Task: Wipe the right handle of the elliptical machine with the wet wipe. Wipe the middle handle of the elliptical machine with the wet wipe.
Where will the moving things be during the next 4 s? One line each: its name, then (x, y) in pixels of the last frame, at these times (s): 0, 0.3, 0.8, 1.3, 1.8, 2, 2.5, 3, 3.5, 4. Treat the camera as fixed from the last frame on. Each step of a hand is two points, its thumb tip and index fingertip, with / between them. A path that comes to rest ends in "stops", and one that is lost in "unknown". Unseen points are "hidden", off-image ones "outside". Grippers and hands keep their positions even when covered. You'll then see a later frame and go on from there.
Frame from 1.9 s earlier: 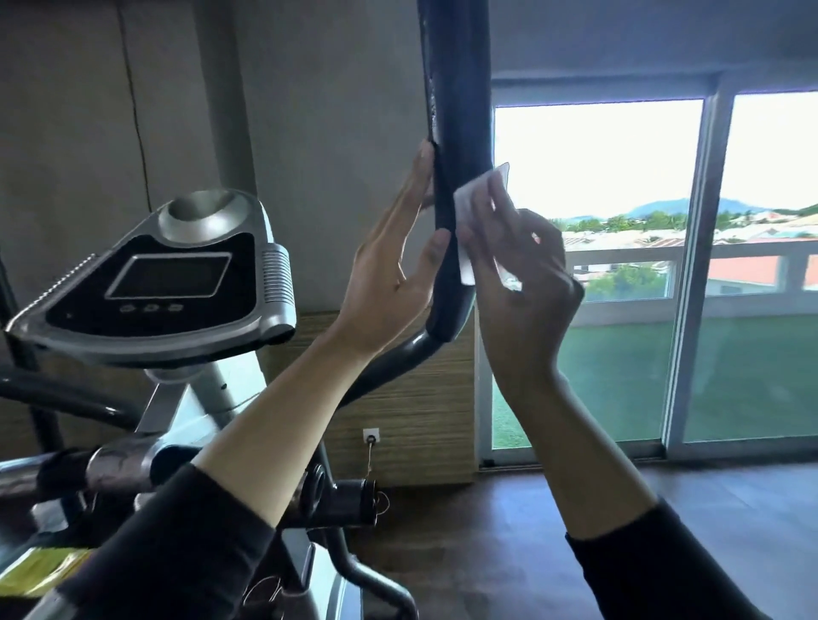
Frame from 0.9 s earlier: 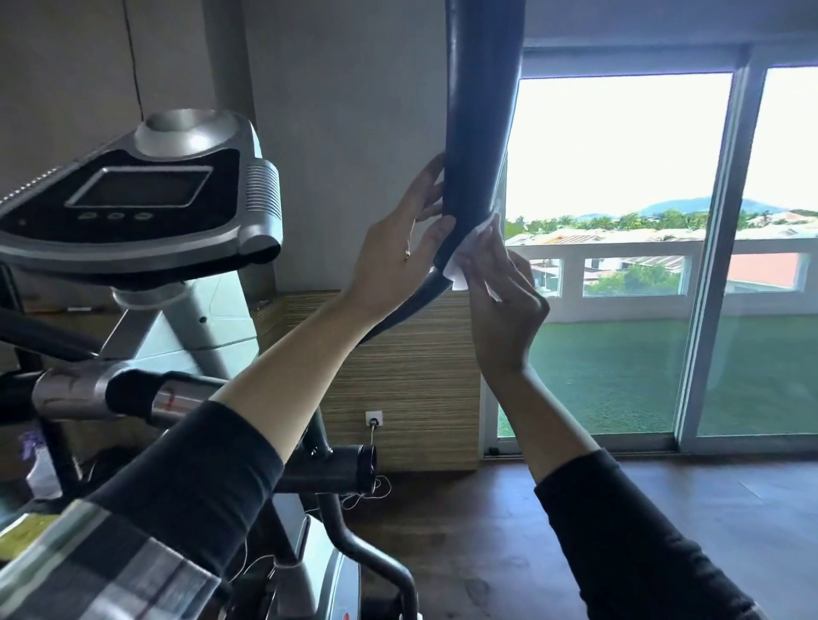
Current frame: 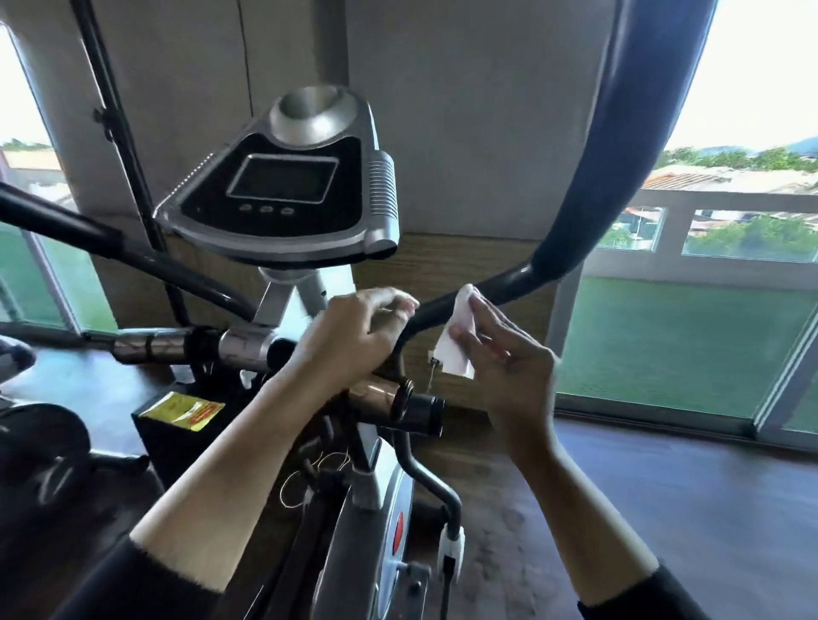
white wet wipe: (456, 335) (395, 377) (396, 379) (384, 372) (387, 375) (385, 380) (388, 383) (379, 391) (375, 392) (369, 389)
left hand: (414, 304)/(421, 305) (362, 350)/(359, 357) (349, 351)/(359, 348) (343, 350)/(349, 348) (346, 364)/(359, 349) (345, 365)/(360, 349) (343, 364)/(359, 347) (329, 361)/(345, 339) (313, 371)/(319, 339) (322, 378)/(321, 336)
right hand: (452, 329)/(473, 289) (391, 371)/(386, 353) (369, 370)/(371, 360) (365, 359)/(372, 361) (382, 381)/(391, 365) (380, 379)/(393, 363) (384, 377)/(396, 366) (374, 384)/(379, 371) (371, 383)/(376, 369) (377, 400)/(365, 381)

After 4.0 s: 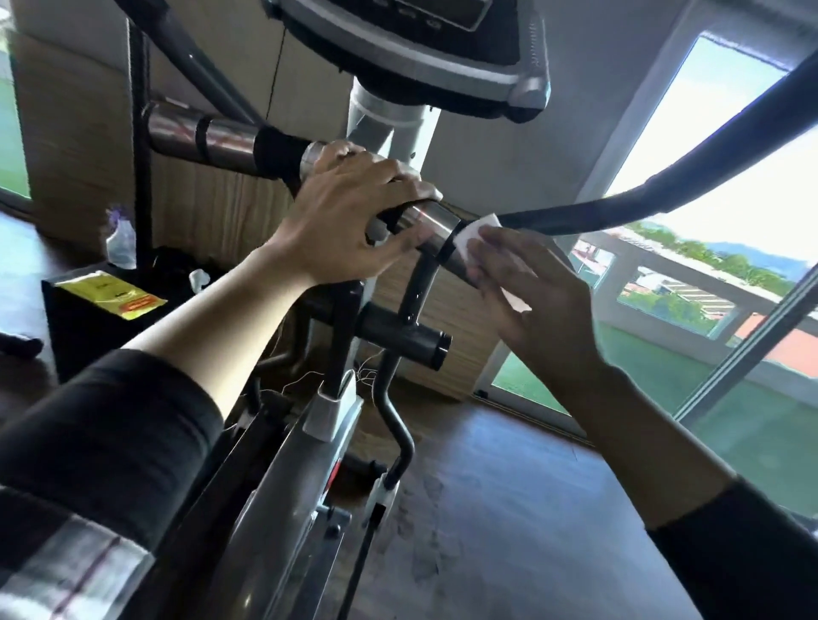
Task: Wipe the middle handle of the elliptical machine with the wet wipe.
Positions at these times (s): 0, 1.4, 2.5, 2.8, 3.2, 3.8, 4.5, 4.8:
white wet wipe: (482, 249) (482, 261) (427, 225) (426, 229) (413, 216) (427, 254) (413, 210) (397, 201)
left hand: (431, 222)/(427, 184) (411, 210)/(414, 171) (380, 203)/(381, 168) (381, 203)/(382, 166) (380, 201)/(382, 165) (380, 200)/(382, 161) (335, 181)/(328, 121) (328, 183)/(325, 133)
right hand: (485, 265)/(482, 238) (473, 242)/(475, 216) (419, 204)/(422, 187) (418, 211)/(421, 192) (416, 220)/(421, 203) (439, 260)/(428, 248) (402, 182)/(398, 169) (387, 177)/(387, 173)

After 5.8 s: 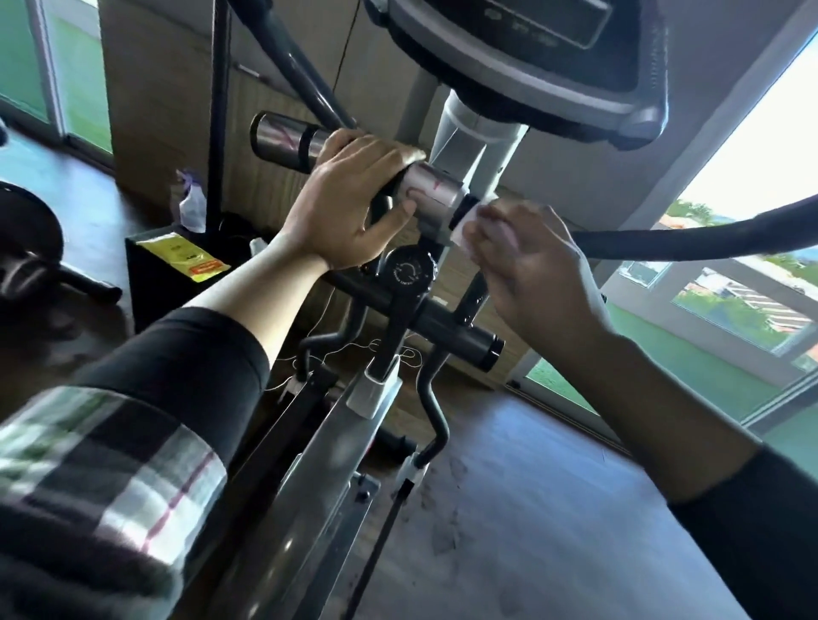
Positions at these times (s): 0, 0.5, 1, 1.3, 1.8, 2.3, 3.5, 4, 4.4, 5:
white wet wipe: (478, 228) (463, 213) (453, 206) (430, 196) (434, 192) (428, 188) (432, 209) (409, 201) (407, 196) (460, 230)
left hand: (409, 193)/(412, 153) (405, 182)/(407, 152) (379, 156)/(395, 133) (374, 172)/(384, 147) (373, 169)/(379, 145) (379, 174)/(384, 141) (380, 174)/(386, 140) (377, 176)/(384, 142) (378, 177)/(383, 146) (381, 246)/(380, 173)
right hand: (480, 239)/(476, 220) (463, 199)/(466, 176) (441, 169)/(450, 166) (420, 154)/(428, 156) (421, 156)/(426, 165) (433, 195)/(433, 173) (428, 232)/(425, 210) (407, 226)/(406, 210) (408, 210)/(403, 183) (464, 238)/(462, 217)

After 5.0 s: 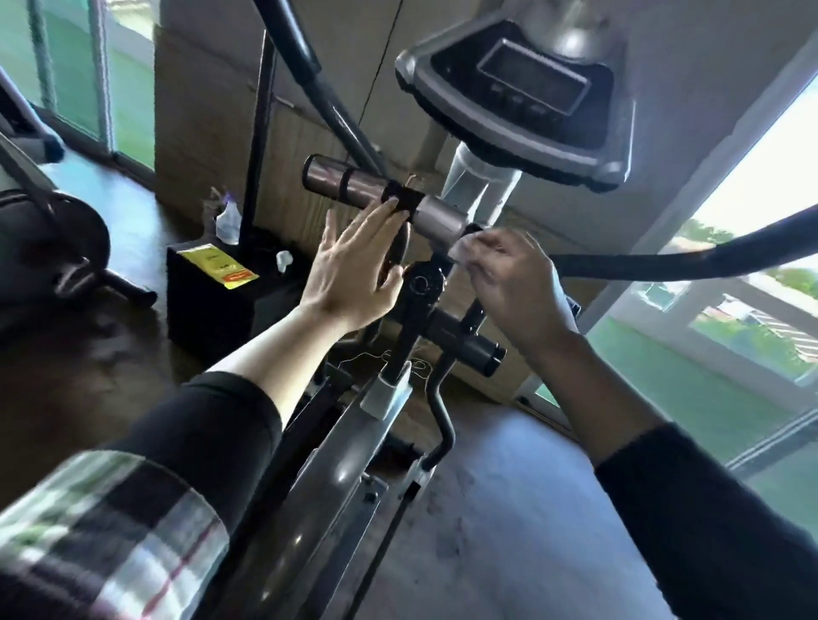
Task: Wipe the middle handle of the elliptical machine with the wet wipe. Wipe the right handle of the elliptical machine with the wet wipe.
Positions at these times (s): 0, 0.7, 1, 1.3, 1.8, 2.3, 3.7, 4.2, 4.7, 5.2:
white wet wipe: (463, 251) (583, 602) outside outside (674, 565) (636, 433) (454, 272) (408, 252) (345, 238) (258, 233)
left hand: (401, 261)/(402, 205) (510, 603)/(514, 545) outside/(595, 610) outside (653, 552)/(637, 528) (614, 432)/(601, 427) (442, 271)/(429, 270) (404, 260)/(389, 264) (341, 248)/(325, 254) (256, 256)/(238, 264)
right hand: (465, 257)/(464, 241) (587, 619)/(576, 608) outside outside (679, 576)/(677, 575) (640, 436)/(633, 438) (450, 264)/(444, 267) (403, 250)/(407, 253) (341, 234)/(339, 238) (249, 230)/(261, 229)

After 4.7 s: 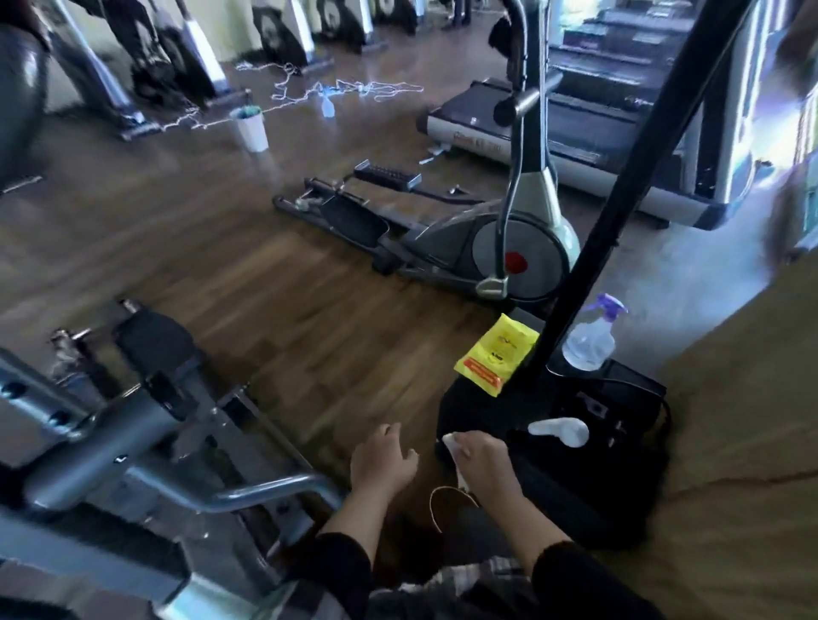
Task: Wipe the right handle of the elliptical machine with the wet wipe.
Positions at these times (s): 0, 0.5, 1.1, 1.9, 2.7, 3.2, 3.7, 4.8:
white wet wipe: (455, 458) (398, 319) (322, 229) (148, 202) (31, 303) (1, 321) outside outside
left hand: (413, 446)/(396, 419) (361, 329)/(346, 318) (292, 247)/(271, 242) (122, 232)/(98, 243) (52, 324)/(25, 357) (39, 328)/(25, 354) outside outside
right hand: (455, 444)/(453, 444) (400, 309)/(409, 319) (327, 226)/(335, 224) (132, 194)/(136, 203) (13, 303)/(6, 309) outside outside outside

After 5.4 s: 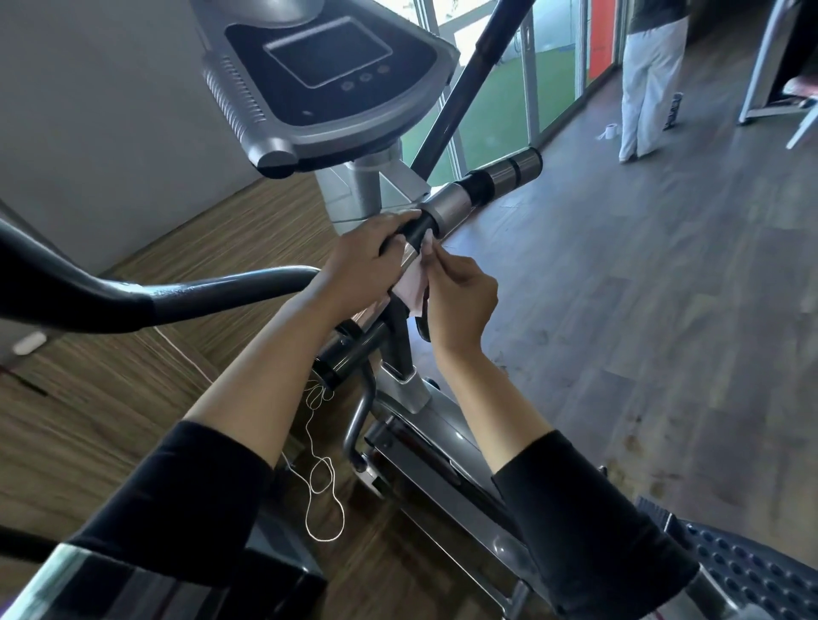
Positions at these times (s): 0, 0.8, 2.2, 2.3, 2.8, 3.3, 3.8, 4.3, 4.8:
white wet wipe: (413, 277) (410, 269) (401, 304) (402, 302) (397, 306) (397, 295) (396, 286) (397, 267) (388, 307)
left hand: (398, 234)/(419, 209) (389, 246)/(403, 219) (378, 261)/(391, 232) (379, 262)/(391, 235) (376, 260)/(388, 234) (370, 265)/(381, 241) (363, 277)/(368, 254) (353, 291)/(354, 262) (346, 299)/(349, 270)
right hand: (427, 244)/(427, 239) (420, 233)/(422, 221) (414, 277)/(421, 265) (413, 276)/(421, 264) (410, 277)/(417, 263) (404, 274)/(408, 255) (403, 273)/(401, 254) (398, 257)/(400, 236) (395, 284)/(401, 265)

